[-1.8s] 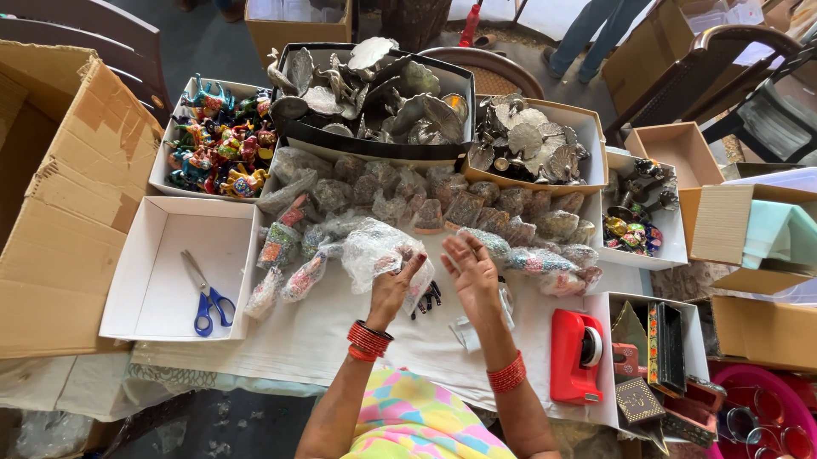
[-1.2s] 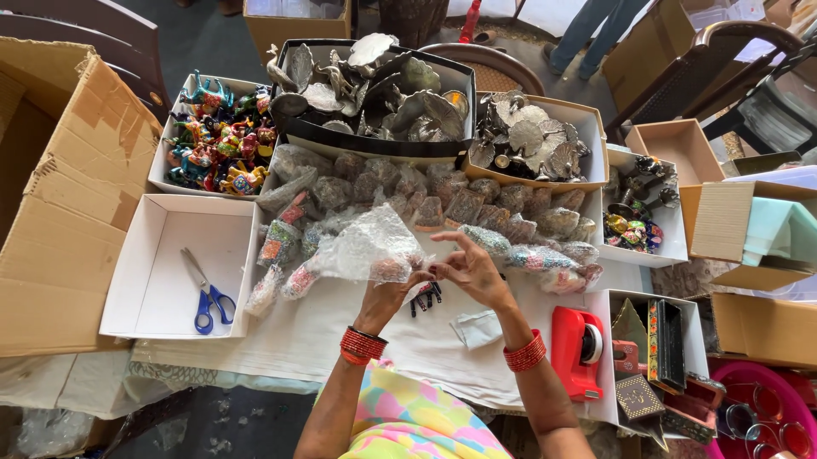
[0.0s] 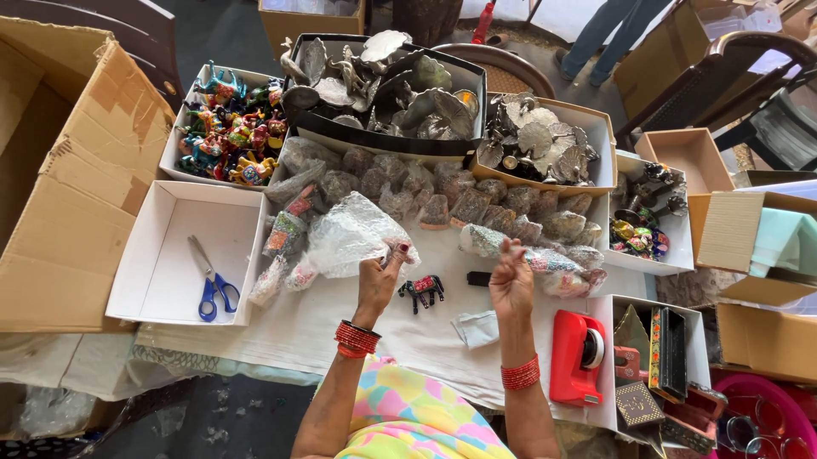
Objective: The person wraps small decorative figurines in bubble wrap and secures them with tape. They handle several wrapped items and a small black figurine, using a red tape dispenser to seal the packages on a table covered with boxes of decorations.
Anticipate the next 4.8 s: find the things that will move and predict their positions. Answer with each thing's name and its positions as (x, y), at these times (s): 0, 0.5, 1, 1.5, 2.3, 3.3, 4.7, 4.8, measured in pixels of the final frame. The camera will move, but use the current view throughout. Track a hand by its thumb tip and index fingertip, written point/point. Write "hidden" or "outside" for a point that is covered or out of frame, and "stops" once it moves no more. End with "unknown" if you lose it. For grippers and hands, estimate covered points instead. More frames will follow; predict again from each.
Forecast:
clear bubble wrap sheet: (357, 237) (362, 238) (349, 254) (348, 252) (360, 255) (406, 238) (439, 248) (443, 240)
left hand: (405, 247)/(411, 263) (410, 250)/(413, 261) (398, 260)/(397, 271) (410, 272)/(393, 267) (391, 264)/(383, 271) (410, 238)/(418, 237) (429, 211)/(396, 169) (426, 219)/(392, 180)
right hand: (514, 251)/(514, 243) (556, 256)/(551, 253) (566, 261)/(541, 264) (405, 279)/(392, 267) (435, 297)/(437, 268) (406, 306)/(421, 305) (511, 239)/(493, 232) (511, 239)/(489, 230)

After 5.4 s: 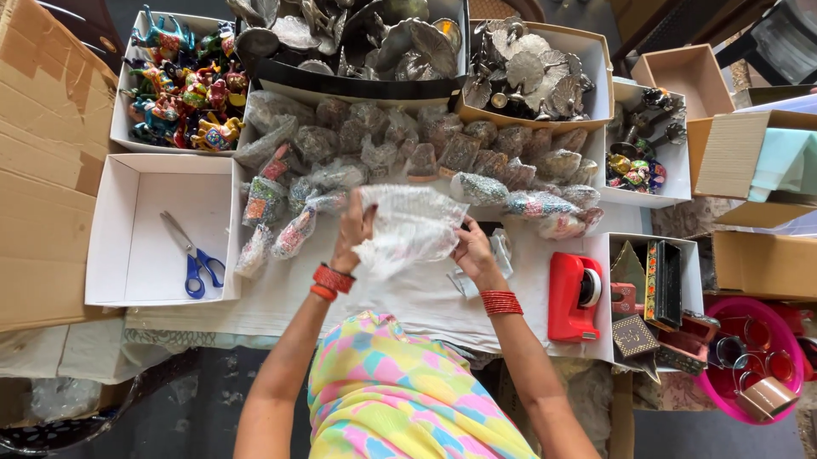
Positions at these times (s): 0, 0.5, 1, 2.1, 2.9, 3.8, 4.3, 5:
clear bubble wrap sheet: (408, 229) (411, 241) (399, 242) (391, 249) (391, 244) (400, 245) (399, 245) (387, 230)
left hand: (374, 204)/(369, 197) (383, 250)/(362, 223) (365, 253)/(351, 229) (364, 260)/(334, 243) (400, 262)/(393, 237) (410, 264)/(390, 247) (406, 259)/(394, 235) (386, 257)/(388, 246)
right hand: (455, 226)/(454, 211) (441, 230)/(457, 209) (435, 218)/(438, 217) (434, 246)/(431, 234) (426, 259)/(422, 260) (425, 253)/(429, 261) (425, 253)/(427, 258) (443, 240)/(438, 209)

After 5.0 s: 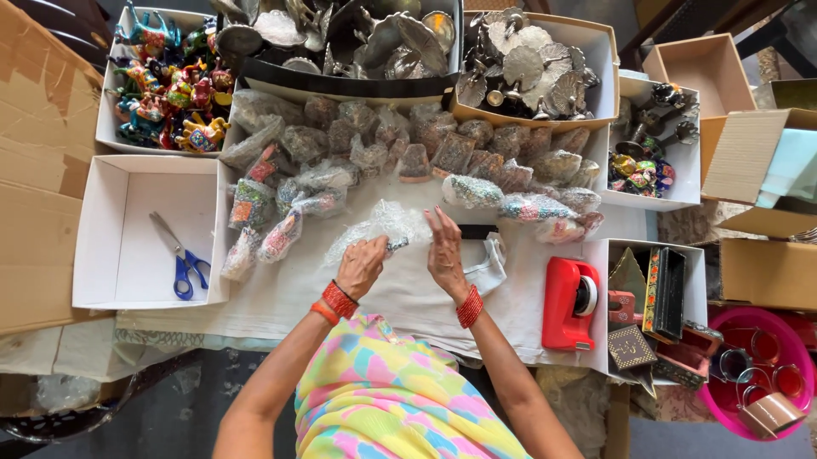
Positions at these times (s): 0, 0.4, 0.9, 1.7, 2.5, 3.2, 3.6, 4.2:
clear bubble wrap sheet: (380, 232) (347, 220) (363, 226) (383, 235) (389, 245) (412, 262) (427, 261) (396, 226)
small black and red animal figurine: (389, 246) (372, 231) (371, 227) (378, 237) (372, 244) (403, 259) (412, 256) (381, 237)
left hand: (379, 259)/(381, 248) (361, 249)/(367, 223) (358, 251)/(363, 217) (383, 249)/(377, 218) (385, 270)/(381, 227) (404, 289)/(401, 253) (424, 293)/(421, 260) (373, 222)/(375, 208)
right hand: (438, 242)/(431, 211) (417, 236)/(412, 221) (423, 244)/(415, 231) (398, 262)/(398, 250) (419, 249)/(403, 231) (413, 260)/(413, 241) (449, 274)/(398, 218) (431, 237)/(403, 229)

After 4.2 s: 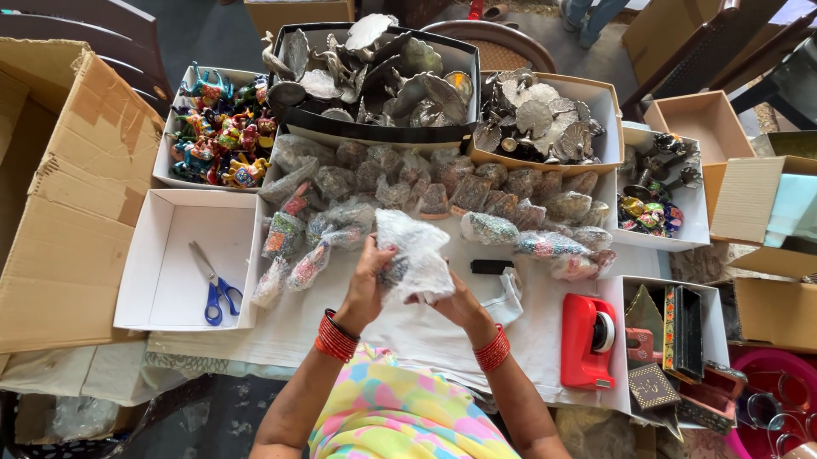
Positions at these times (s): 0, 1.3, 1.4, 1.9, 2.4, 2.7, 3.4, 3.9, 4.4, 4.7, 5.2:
clear bubble wrap sheet: (412, 256) (414, 245) (415, 245) (418, 247) (407, 231) (410, 236) (421, 245) (422, 250) (428, 248) stops
small black and red animal figurine: (398, 266) (395, 257) (396, 257) (401, 258) (397, 252) (403, 259) (417, 272) (422, 275) (417, 277) (425, 275) (429, 273)
left hand: (393, 250)/(394, 238) (384, 239)/(366, 210) (394, 241)/(399, 240) (429, 270)/(413, 255) (415, 255)/(410, 244) (421, 265)/(415, 253) (438, 284)/(430, 265) (435, 293)/(432, 276) (427, 294)/(423, 278) (434, 295)/(440, 263) (438, 287)/(437, 273)
right hand: (445, 268)/(419, 261) (456, 291)/(455, 275) (450, 288)/(453, 275) (461, 270)/(454, 270) (459, 299)/(449, 280) (467, 288)/(458, 255) (440, 277)/(458, 256) (444, 291)/(455, 246) (456, 274)/(450, 263) (452, 291)/(456, 273) (446, 294)/(469, 294)

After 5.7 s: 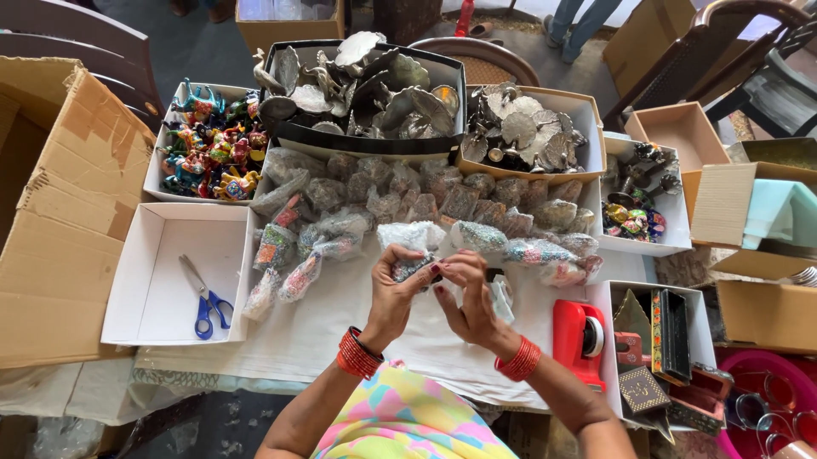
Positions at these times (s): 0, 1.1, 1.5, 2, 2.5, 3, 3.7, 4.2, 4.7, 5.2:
clear bubble wrap sheet: (412, 247) (434, 263) (429, 267) (431, 266) (429, 261) (428, 255) (430, 257) (434, 261) (424, 259) (418, 256)
small black and red animal figurine: (412, 268) (418, 271) (429, 284) (428, 285) (421, 278) (416, 276) (418, 281) (417, 276) (422, 266) (419, 258)
left hand: (429, 267)/(420, 261) (433, 275)/(427, 262) (439, 294)/(442, 279) (436, 279)/(440, 276) (423, 270)/(432, 263) (391, 246)/(418, 251) (418, 264)/(416, 247) (413, 257)/(416, 244) (426, 263)/(424, 250) (407, 264)/(415, 245)
right hand: (434, 290)/(442, 274) (447, 294)/(464, 262) (438, 273)/(442, 262) (454, 273)/(447, 250) (459, 286)/(456, 275) (450, 290)/(460, 260) (451, 285)/(474, 263) (489, 276)/(484, 264) (464, 299)/(454, 269) (431, 305)/(420, 281)

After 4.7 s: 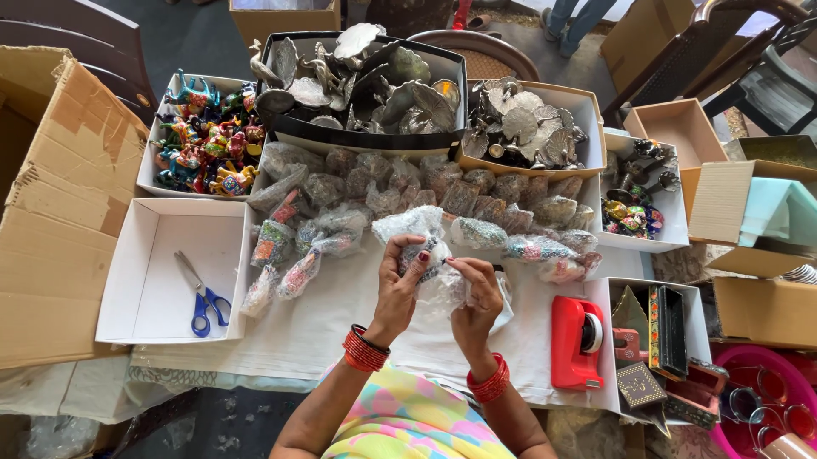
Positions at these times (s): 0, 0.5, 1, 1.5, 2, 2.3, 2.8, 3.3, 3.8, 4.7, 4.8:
clear bubble wrap sheet: (421, 252) (415, 250) (431, 251) (434, 245) (435, 249) (433, 257) (429, 257) (438, 262) (441, 263) (429, 253) (429, 254)
small black and red animal figurine: (420, 260) (417, 251) (422, 250) (424, 246) (427, 250) (425, 263) (425, 263) (433, 268) (437, 268) (426, 269) (426, 270)
left hand: (424, 256)/(422, 244) (405, 258)/(413, 239) (429, 266)/(423, 226) (424, 262)/(422, 225) (428, 267)/(425, 232) (429, 277)/(430, 250) (409, 274)/(418, 249) (418, 279)/(429, 256) (418, 280)/(433, 255) (434, 298)/(429, 264) (434, 297)/(428, 265)
right hand: (462, 292)/(452, 263) (428, 299)/(418, 275) (430, 296)/(417, 294) (431, 293)/(442, 284) (452, 278)/(465, 267) (449, 279)/(463, 274) (450, 277)/(471, 264) (450, 289)/(433, 269) (434, 290)/(435, 288) (450, 291)/(459, 265) (450, 296)/(458, 270)

